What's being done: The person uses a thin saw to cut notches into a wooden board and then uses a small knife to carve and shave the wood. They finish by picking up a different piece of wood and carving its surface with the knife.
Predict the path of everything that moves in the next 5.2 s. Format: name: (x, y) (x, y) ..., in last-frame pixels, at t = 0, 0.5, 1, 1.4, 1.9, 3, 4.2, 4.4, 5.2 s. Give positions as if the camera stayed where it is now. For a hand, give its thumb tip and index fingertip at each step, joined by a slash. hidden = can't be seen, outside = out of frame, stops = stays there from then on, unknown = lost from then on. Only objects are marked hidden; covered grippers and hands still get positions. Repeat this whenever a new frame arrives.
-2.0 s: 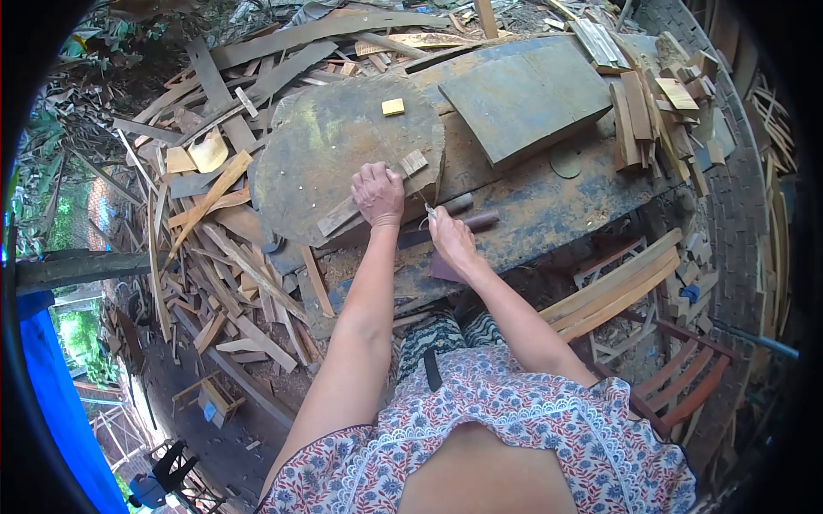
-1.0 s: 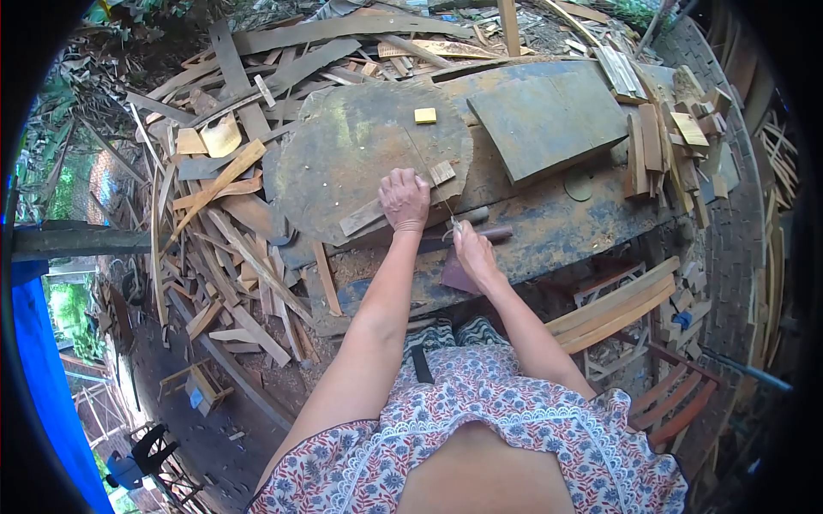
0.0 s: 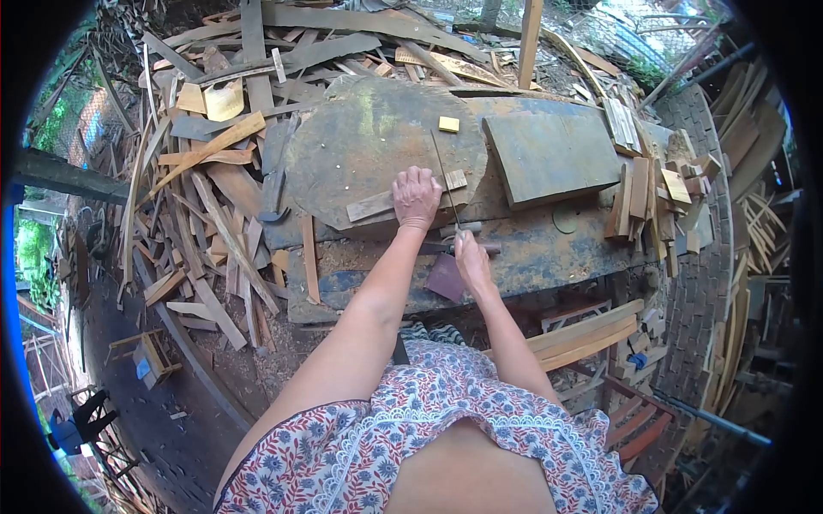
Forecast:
thin metal saw: (449, 189) (449, 198) (449, 196) (447, 187) (466, 150) (463, 224) (444, 181) (453, 198) (449, 188)
right hand: (459, 238)/(463, 240) (457, 242)/(462, 243) (452, 239)/(457, 242) (452, 232)/(458, 234) (471, 200)/(472, 202) (476, 269)/(478, 268) (461, 228)/(466, 230) (467, 243)/(471, 246) (464, 231)/(467, 235)

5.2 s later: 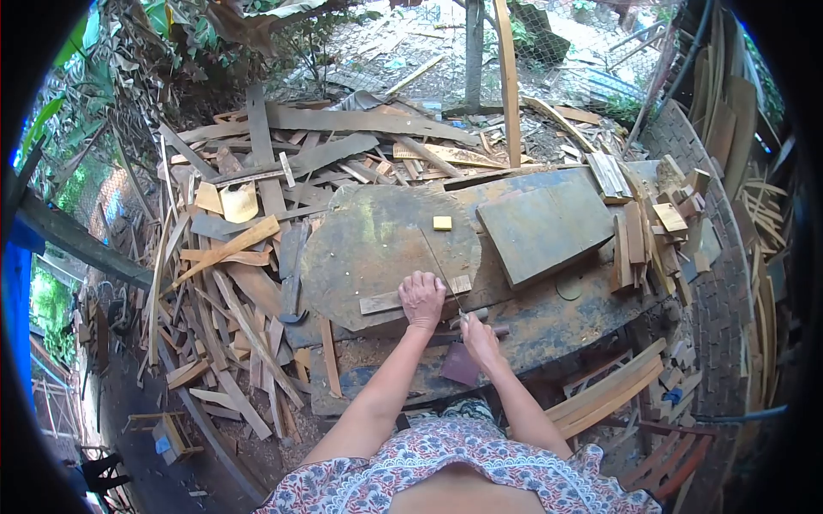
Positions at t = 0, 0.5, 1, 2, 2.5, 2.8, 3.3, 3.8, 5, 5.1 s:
notched wooden board: (414, 296) (414, 296) (416, 297) (421, 298) (421, 297) (421, 298) (420, 297) (419, 297) (519, 340) (525, 341)
thin metal saw: (447, 284) (447, 281) (449, 287) (460, 305) (462, 313) (459, 305) (460, 307) (492, 381) (577, 364) (582, 362)
left hand: (438, 281)/(432, 280) (438, 280)/(431, 281) (433, 275)/(427, 275) (441, 284)/(434, 280) (441, 283)/(432, 279) (441, 282)/(433, 280) (439, 281)/(433, 279) (440, 281)/(432, 279) (510, 316)/(521, 320) (513, 319)/(525, 320)
right hand: (465, 321)/(470, 324) (461, 320)/(466, 321) (461, 321)/(466, 322) (470, 343)/(474, 345) (471, 346)/(475, 347) (466, 334)/(471, 335) (469, 334)/(474, 335) (495, 396)/(500, 395) (583, 375)/(584, 375) (588, 371)/(589, 371)

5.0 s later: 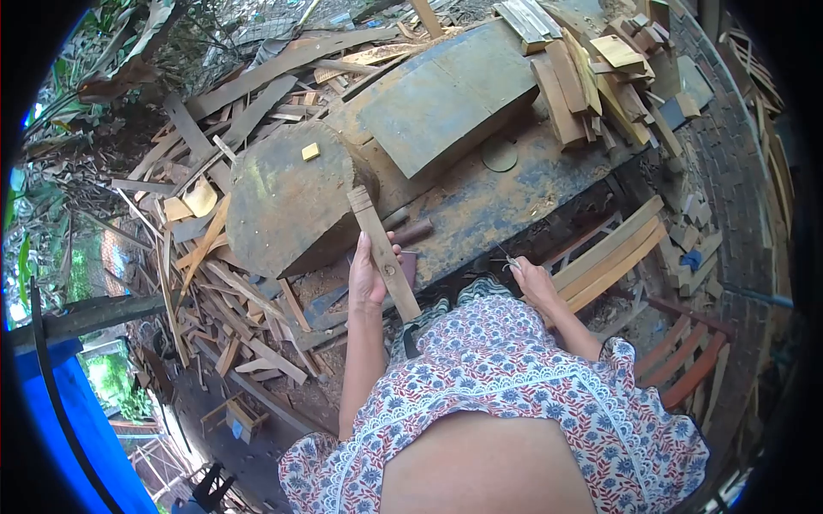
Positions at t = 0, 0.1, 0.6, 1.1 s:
notched wooden board: (383, 253) (389, 253) (397, 264) (426, 243)
thin metal saw: (504, 254) (511, 250) (523, 256) (539, 247)
left hand: (360, 233)/(382, 230) (362, 234)/(385, 229) (374, 236)/(400, 231) (433, 253)/(427, 261)
right hand: (513, 267)/(518, 265) (520, 261)/(525, 259) (531, 270)/(535, 268) (551, 266)/(552, 261)

